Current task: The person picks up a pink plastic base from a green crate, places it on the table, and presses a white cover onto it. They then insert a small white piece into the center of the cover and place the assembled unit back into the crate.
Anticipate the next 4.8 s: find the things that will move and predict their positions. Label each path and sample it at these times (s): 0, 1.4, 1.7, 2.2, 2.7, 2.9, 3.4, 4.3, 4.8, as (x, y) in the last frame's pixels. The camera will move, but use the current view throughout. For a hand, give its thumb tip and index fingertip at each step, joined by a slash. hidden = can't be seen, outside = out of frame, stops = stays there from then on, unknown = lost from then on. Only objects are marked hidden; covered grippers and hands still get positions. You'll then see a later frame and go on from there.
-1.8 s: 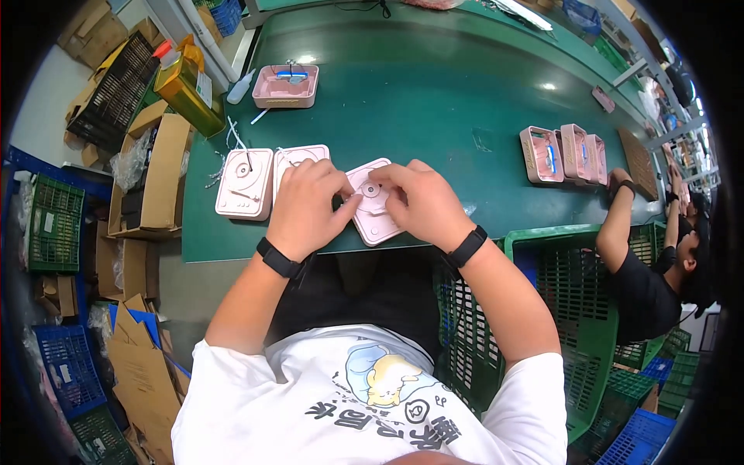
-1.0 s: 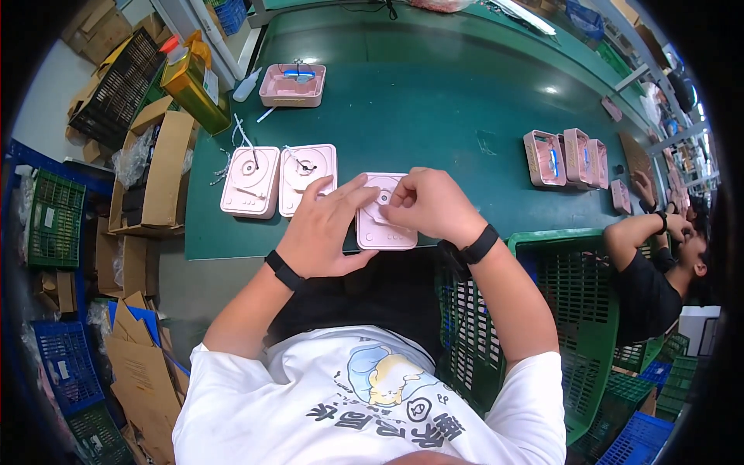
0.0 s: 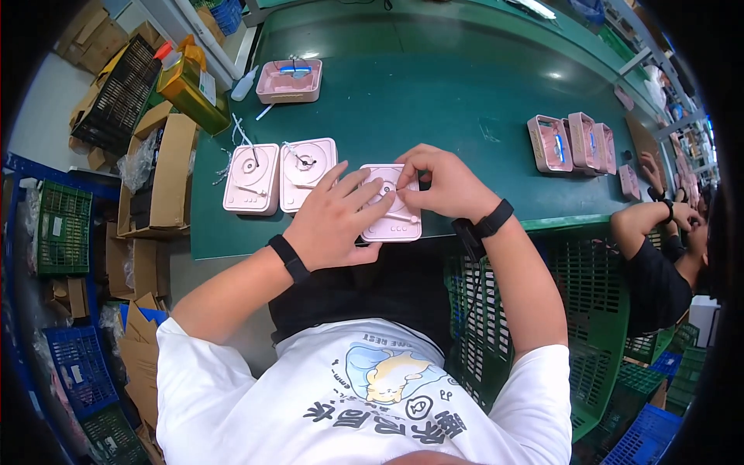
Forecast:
pink record-player-style plastic housing: (391, 203) (396, 198) (390, 215) (557, 131) stops
pink record-player-style plastic housing: (307, 174) (307, 174) (307, 174) (313, 179) (342, 190) (366, 207) stops
left hand: (372, 241)/(389, 199) (391, 224)/(400, 169) (346, 151)/(385, 157) (319, 217)/(315, 185) (359, 223)/(319, 157) (369, 246)/(341, 167) (372, 248)/(327, 162) unknown
right hand: (406, 197)/(405, 186) (411, 185)/(410, 157) (400, 229)/(380, 170) (542, 133)/(566, 120) (373, 202)/(378, 175) (366, 201)/(368, 178) (391, 196)/(394, 187) (389, 198)/(386, 184) (390, 198)/(385, 186)

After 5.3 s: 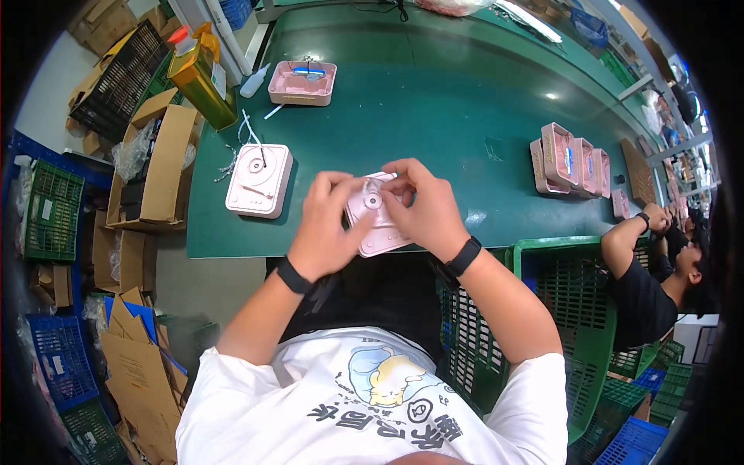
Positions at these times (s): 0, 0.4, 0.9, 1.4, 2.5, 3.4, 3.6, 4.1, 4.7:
left hand: (374, 224)/(360, 183) (360, 197)/(355, 192) (360, 222)/(349, 217) (357, 218)/(348, 211) (368, 253)/(367, 195) (361, 241)/(370, 204) (365, 221)/(368, 206) (364, 217)/(368, 202) (380, 204)/(368, 171)
right hand: (385, 197)/(388, 176) (390, 201)/(383, 185) (391, 199)/(371, 183) (393, 200)/(374, 188) (386, 215)/(391, 206) (388, 207)/(400, 197) (387, 216)/(401, 210) (390, 215)/(401, 211) (394, 207)/(387, 197)

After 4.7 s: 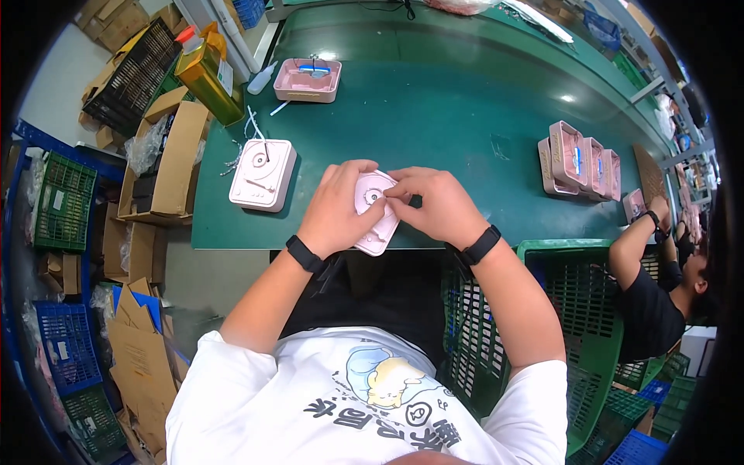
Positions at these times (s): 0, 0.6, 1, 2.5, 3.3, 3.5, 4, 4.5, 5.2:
pink record-player-style plastic housing: (371, 213) (370, 212) (356, 222) (530, 165) stops
pink record-player-style plastic housing: (263, 174) (263, 174) (263, 174) (374, 221) stops
left hand: (381, 203)/(370, 169) (383, 235)/(377, 181) (308, 176)/(352, 176) (376, 262)/(342, 180) (377, 256)/(345, 183) (378, 256)/(346, 183) (377, 257)/(350, 188) (366, 201)/(363, 185) (347, 194)/(342, 190)
right hand: (395, 205)/(389, 195) (393, 210)/(390, 198) (378, 229)/(362, 189) (387, 197)/(388, 185) (393, 209)/(389, 197) (391, 209)/(387, 199) (389, 208)/(384, 188) (385, 201)/(377, 179) (384, 205)/(375, 192)

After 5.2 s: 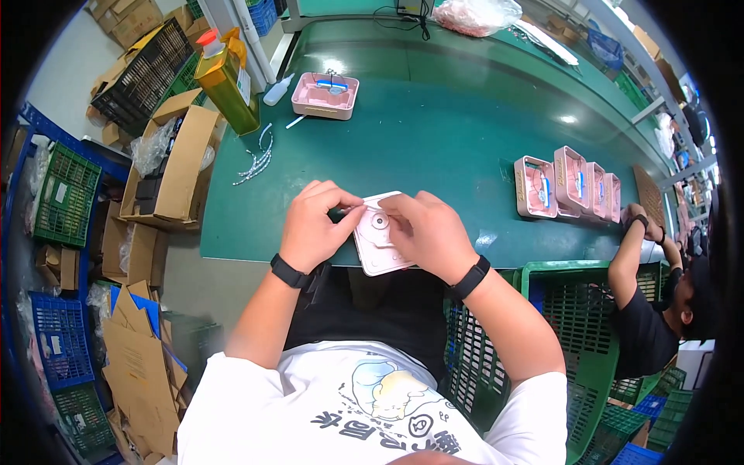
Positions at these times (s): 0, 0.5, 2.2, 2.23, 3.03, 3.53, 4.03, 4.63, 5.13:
pink record-player-style plastic housing: (384, 234) (384, 234) (384, 236) (384, 236) (386, 236) (377, 235) (372, 238) (379, 239) (364, 217)
left hand: (360, 210)/(355, 205) (364, 245)/(362, 234) (369, 274)/(375, 219) (369, 274)/(376, 221) (370, 272)/(386, 231) (372, 248)/(373, 236) (375, 238)/(374, 224) (385, 245)/(372, 206) (330, 194)/(366, 191)
right hand: (396, 221)/(387, 208) (395, 227)/(382, 214) (397, 231)/(402, 220) (397, 232)/(402, 220) (400, 234)/(403, 221) (399, 244)/(408, 233) (400, 243)/(408, 233) (403, 234)/(395, 221) (388, 238)/(380, 177)

